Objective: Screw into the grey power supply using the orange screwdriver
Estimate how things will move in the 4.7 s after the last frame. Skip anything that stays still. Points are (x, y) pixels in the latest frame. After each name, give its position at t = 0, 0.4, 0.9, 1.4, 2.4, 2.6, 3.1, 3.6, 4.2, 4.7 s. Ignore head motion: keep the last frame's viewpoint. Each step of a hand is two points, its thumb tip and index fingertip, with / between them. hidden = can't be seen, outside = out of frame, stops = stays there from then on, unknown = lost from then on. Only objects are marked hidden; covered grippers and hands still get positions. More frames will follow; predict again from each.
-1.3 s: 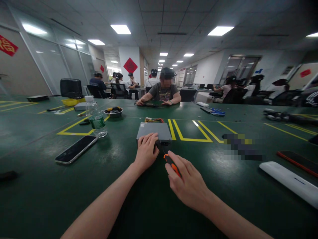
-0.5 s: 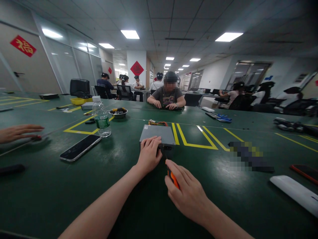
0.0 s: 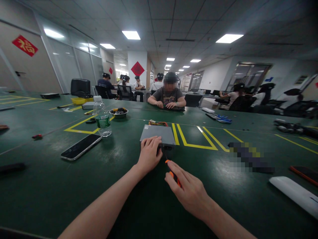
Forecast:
orange and black screwdriver: (170, 168) (170, 168) (172, 164) (173, 164) (186, 166) (184, 165) (185, 165) (179, 169) (183, 168) (180, 170)
right hand: (172, 180)/(167, 177) (172, 179)/(166, 176) (170, 178)/(170, 174) (172, 175)/(173, 170) (188, 175)/(186, 170) (187, 175)/(183, 171) (186, 174)/(184, 171) (180, 184)/(174, 178) (186, 181)/(179, 173) (182, 181)/(174, 177)

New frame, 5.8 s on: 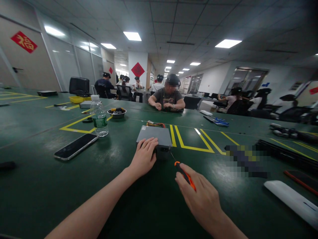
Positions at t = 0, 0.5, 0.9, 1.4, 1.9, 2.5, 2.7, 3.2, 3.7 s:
orange and black screwdriver: (180, 169) (178, 167) (176, 170) (177, 173) (177, 175) (177, 176) (176, 175) (173, 172) (174, 173)
right hand: (183, 180)/(175, 175) (181, 181)/(178, 173) (174, 183)/(177, 170) (176, 182)/(179, 174) (172, 176)/(175, 180) (176, 171)/(174, 179) (172, 171)/(174, 177) (170, 168)/(172, 177) (174, 168)/(169, 177)

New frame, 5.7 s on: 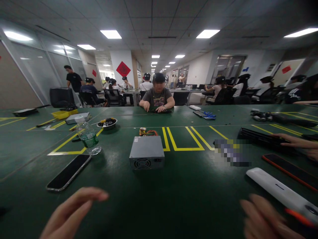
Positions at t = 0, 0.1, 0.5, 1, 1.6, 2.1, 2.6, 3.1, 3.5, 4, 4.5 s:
orange and black screwdriver: hidden hidden (167, 189) (165, 190) (157, 192) (154, 188) (156, 194) (159, 190) (156, 195) (156, 194) (155, 198)

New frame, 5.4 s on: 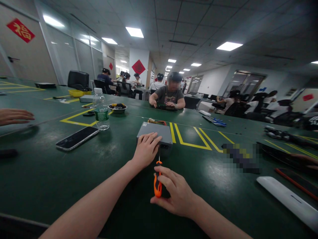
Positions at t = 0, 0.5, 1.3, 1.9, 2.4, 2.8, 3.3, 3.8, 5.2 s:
orange and black screwdriver: (158, 170) (162, 170) (161, 169) (161, 170) (161, 170) (160, 170) (161, 170) (172, 172) (173, 171)
right hand: (153, 201)/(155, 181) (157, 198)/(158, 180) (157, 194)/(156, 180) (155, 198)/(158, 181) (157, 195)/(157, 182) (156, 193)/(155, 183) (154, 194)/(158, 182) (169, 183)/(167, 180) (169, 191)/(170, 178)

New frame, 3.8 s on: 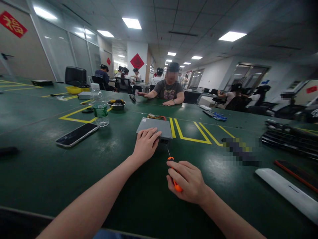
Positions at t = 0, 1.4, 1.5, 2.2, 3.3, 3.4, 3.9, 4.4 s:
right hand: (169, 177)/(167, 173) (169, 183)/(170, 171) (172, 181)/(173, 174) (172, 188)/(167, 172) (165, 191)/(165, 172) (165, 189)/(162, 172) (165, 188)/(163, 173) (168, 182)/(166, 171)

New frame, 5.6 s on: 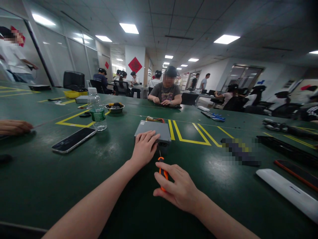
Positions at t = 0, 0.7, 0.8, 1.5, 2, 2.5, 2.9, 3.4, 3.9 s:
right hand: (157, 194)/(156, 177) (158, 194)/(153, 179) (156, 192)/(156, 181) (154, 194)/(157, 181) (162, 180)/(160, 173) (163, 175)/(160, 171) (161, 176)/(157, 176) (162, 174)/(158, 176) (163, 174)/(161, 173)

